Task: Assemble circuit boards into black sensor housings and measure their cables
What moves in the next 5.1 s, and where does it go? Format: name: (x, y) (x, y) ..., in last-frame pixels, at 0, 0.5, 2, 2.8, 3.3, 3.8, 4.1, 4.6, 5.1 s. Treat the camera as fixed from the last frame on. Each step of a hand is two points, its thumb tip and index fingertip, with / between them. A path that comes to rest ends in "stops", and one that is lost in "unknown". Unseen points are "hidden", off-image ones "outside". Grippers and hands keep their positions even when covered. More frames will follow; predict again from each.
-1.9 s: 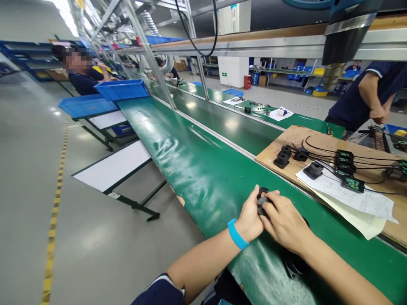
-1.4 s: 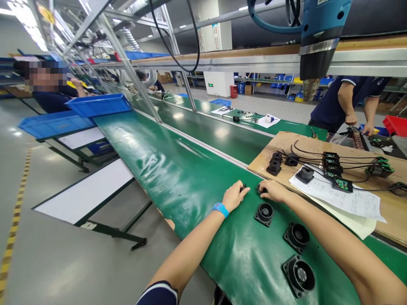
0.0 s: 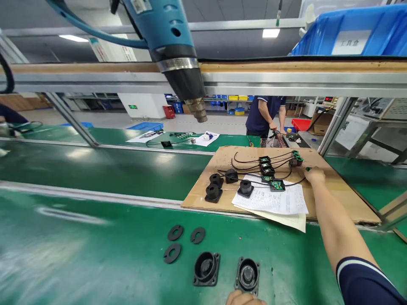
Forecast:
round green circuit board assembly with cable and control box: (315, 156) (352, 146) outside outside outside outside outside outside outside

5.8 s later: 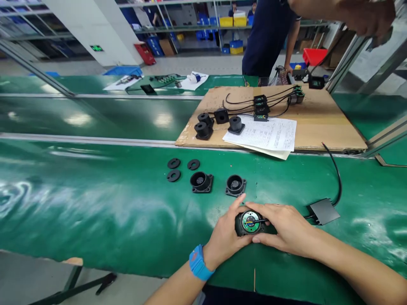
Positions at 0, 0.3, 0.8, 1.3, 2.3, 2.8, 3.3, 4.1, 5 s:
round green circuit board assembly with cable and control box: (251, 222) (250, 221) (246, 212) (247, 212) (248, 210) (250, 211) (246, 209) (251, 208) (241, 207)
black flanged sensor housing: (247, 224) (251, 225) (245, 215) (243, 213) (241, 209) stops
left hand: (255, 235)/(244, 195) (257, 236)/(254, 220) (249, 223)/(247, 210) unknown
right hand: (255, 239)/(245, 207) (294, 245)/(280, 212) (327, 226)/(325, 197) (325, 220)/(329, 194) (331, 225)/(325, 200) (351, 207)/(344, 225) (345, 223)/(325, 214) (327, 222)/(322, 216) (305, 203)/(301, 186)

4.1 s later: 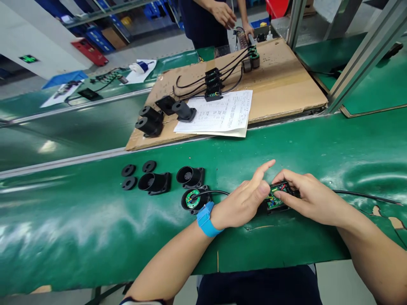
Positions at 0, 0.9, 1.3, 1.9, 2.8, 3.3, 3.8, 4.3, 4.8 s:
round green circuit board assembly with cable and control box: (193, 199) (194, 198) (194, 198) (194, 198) (194, 198) (194, 198) (194, 198) (194, 198) (212, 194)
black flanged sensor housing: (196, 201) (196, 201) (196, 201) (196, 201) (196, 201) (196, 201) (196, 201) (196, 201) (213, 195)
black slotted ring cap: (149, 167) (149, 167) (149, 167) (148, 163) hidden hidden (133, 185) stops
small white glue bottle: hidden hidden hidden hidden hidden hidden hidden (242, 158) (280, 164)
left hand: (270, 189)/(274, 161) (151, 197)/(140, 181) (114, 182)/(119, 175) (138, 172)/(144, 165) unknown
right hand: (275, 193)/(273, 188) (253, 179)/(252, 162) (189, 129)/(198, 121) (194, 136)/(196, 126) unknown

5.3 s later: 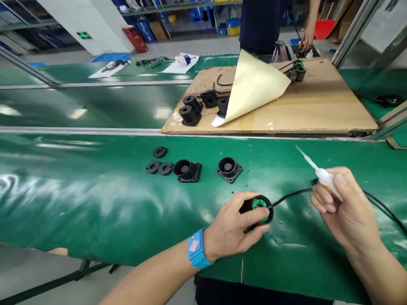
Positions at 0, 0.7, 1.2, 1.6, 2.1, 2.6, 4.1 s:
round green circuit board assembly with cable and control box: (260, 209) (261, 224) (264, 229) (264, 229) (263, 230) (265, 225) (269, 232)
black flanged sensor housing: (256, 212) (259, 228) (260, 231) (259, 232) (258, 232) (259, 228) (266, 234)
small white glue bottle: (328, 180) (317, 208) (307, 213) (305, 213) (306, 213) hidden (303, 212)
left hand: (264, 224)/(268, 210) (268, 240)/(260, 221) (269, 244)/(257, 227) (268, 243)/(257, 227) (270, 248)/(254, 222) (271, 249)/(254, 213) (275, 256)/(260, 218)
right hand: (334, 174)/(329, 176) (313, 205)/(304, 202) (293, 217)/(294, 213) stops

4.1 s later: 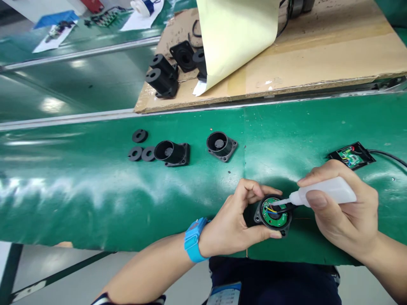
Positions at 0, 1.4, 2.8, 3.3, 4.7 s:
round green circuit board assembly with cable and control box: (274, 212) (275, 201) hidden hidden hidden
black flanged sensor housing: (271, 214) (271, 204) (277, 210) (275, 209) (265, 206)
black slotted ring cap: (149, 154) (105, 159) (281, 209) (280, 209) (271, 207)
small white glue bottle: (323, 193) (302, 123) stops
left hand: (283, 241)/(262, 202) (139, 163)/(133, 163) (289, 231)/(285, 191) (283, 231)/(282, 193) (276, 206)/(283, 179)
right hand: (300, 194)/(303, 192) (316, 145)/(332, 119) (300, 200)/(309, 205) (320, 212)/(328, 217) (284, 210)/(291, 201)

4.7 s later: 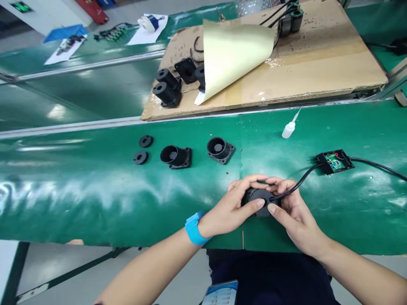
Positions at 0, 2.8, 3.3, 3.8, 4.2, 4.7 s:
black flanged sensor housing: (258, 202) hidden hidden (257, 200) (262, 205) (266, 202)
black slotted ring cap: (261, 202) hidden hidden (258, 198) (266, 208) (272, 212)
yellow tape measure: hidden hidden hidden hidden (369, 132) (391, 135)

